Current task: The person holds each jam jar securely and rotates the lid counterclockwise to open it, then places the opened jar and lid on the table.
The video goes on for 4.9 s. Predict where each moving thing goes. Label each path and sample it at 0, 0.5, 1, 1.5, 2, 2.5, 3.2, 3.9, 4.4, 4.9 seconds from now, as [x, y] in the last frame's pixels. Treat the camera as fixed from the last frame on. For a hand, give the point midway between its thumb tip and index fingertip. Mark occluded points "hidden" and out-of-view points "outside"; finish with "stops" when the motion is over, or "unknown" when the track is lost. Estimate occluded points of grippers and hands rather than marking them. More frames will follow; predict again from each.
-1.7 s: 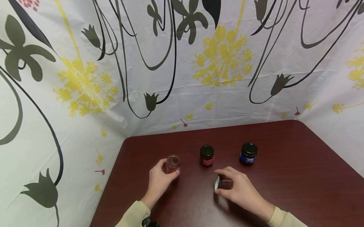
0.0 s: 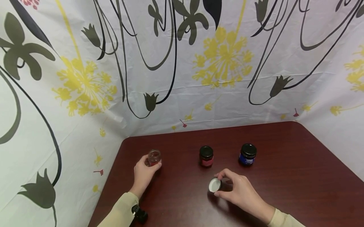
black jar lid with white inside: [215, 185] [215, 187] [213, 186] [210, 185] [205, 181] [200, 177] [191, 172] [184, 166] [179, 164] [176, 162]
right hand: [220, 188] [220, 190] [219, 189] [215, 187] [210, 183] [204, 180] [195, 175] [188, 168] [183, 166] [180, 163]

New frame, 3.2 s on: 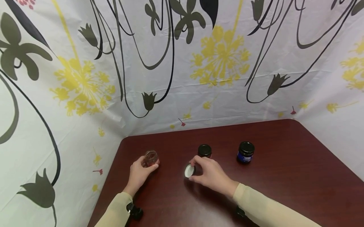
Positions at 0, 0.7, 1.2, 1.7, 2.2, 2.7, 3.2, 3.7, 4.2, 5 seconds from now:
black jar lid with white inside: [189, 170] [182, 164] [178, 163] [175, 160] [173, 157] [172, 157] [171, 158] stops
right hand: [193, 173] [186, 167] [182, 165] [179, 162] [176, 157] [174, 156] [173, 158] [172, 158] stops

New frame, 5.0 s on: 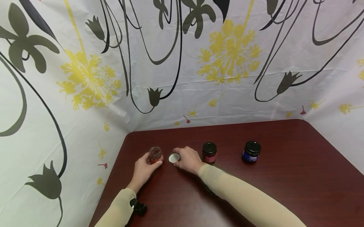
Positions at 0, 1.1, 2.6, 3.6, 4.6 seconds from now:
left hand: [162, 157] [162, 157] [162, 157] [158, 155] [153, 152]
right hand: [177, 158] [177, 159] [177, 154] [178, 153] [185, 155]

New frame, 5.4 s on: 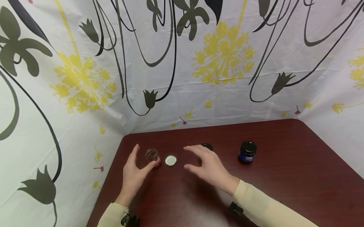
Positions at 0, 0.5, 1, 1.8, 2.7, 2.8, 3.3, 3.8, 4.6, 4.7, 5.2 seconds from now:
left hand: [150, 153] [155, 153] [164, 154] [177, 157] [188, 156] [189, 156] [193, 157] [197, 154] [206, 152] [207, 151] [210, 153]
right hand: [187, 158] [195, 159] [202, 160] [216, 163] [231, 169] [233, 169] [237, 172] [240, 173] [245, 177] stops

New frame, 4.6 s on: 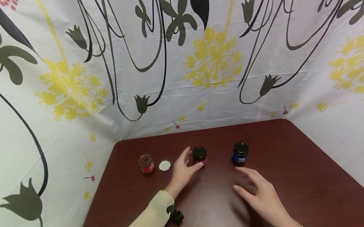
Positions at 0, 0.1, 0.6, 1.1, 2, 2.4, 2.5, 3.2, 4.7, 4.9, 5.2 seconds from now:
left hand: [199, 154] [200, 154] [203, 155] [204, 155] [204, 156] [205, 156] [205, 156] [205, 157] [205, 160] stops
right hand: [238, 177] [239, 178] [239, 179] [240, 179] [241, 181] [240, 180] [240, 179] [236, 176] [230, 171] [229, 171] [227, 169]

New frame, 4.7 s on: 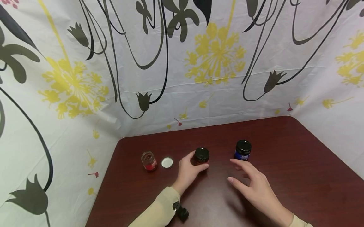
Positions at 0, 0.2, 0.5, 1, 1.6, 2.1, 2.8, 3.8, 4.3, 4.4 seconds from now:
pink-labelled jam jar with black lid: [201, 157] [201, 157] [202, 158] [202, 160] [204, 162] [205, 164] [209, 167] [213, 169] stops
left hand: [207, 158] [207, 158] [207, 159] [208, 161] [208, 162] [210, 164] [213, 167] [217, 171] stops
right hand: [233, 169] [231, 169] [230, 167] [228, 163] [226, 162] [226, 161] [225, 161] [221, 164] stops

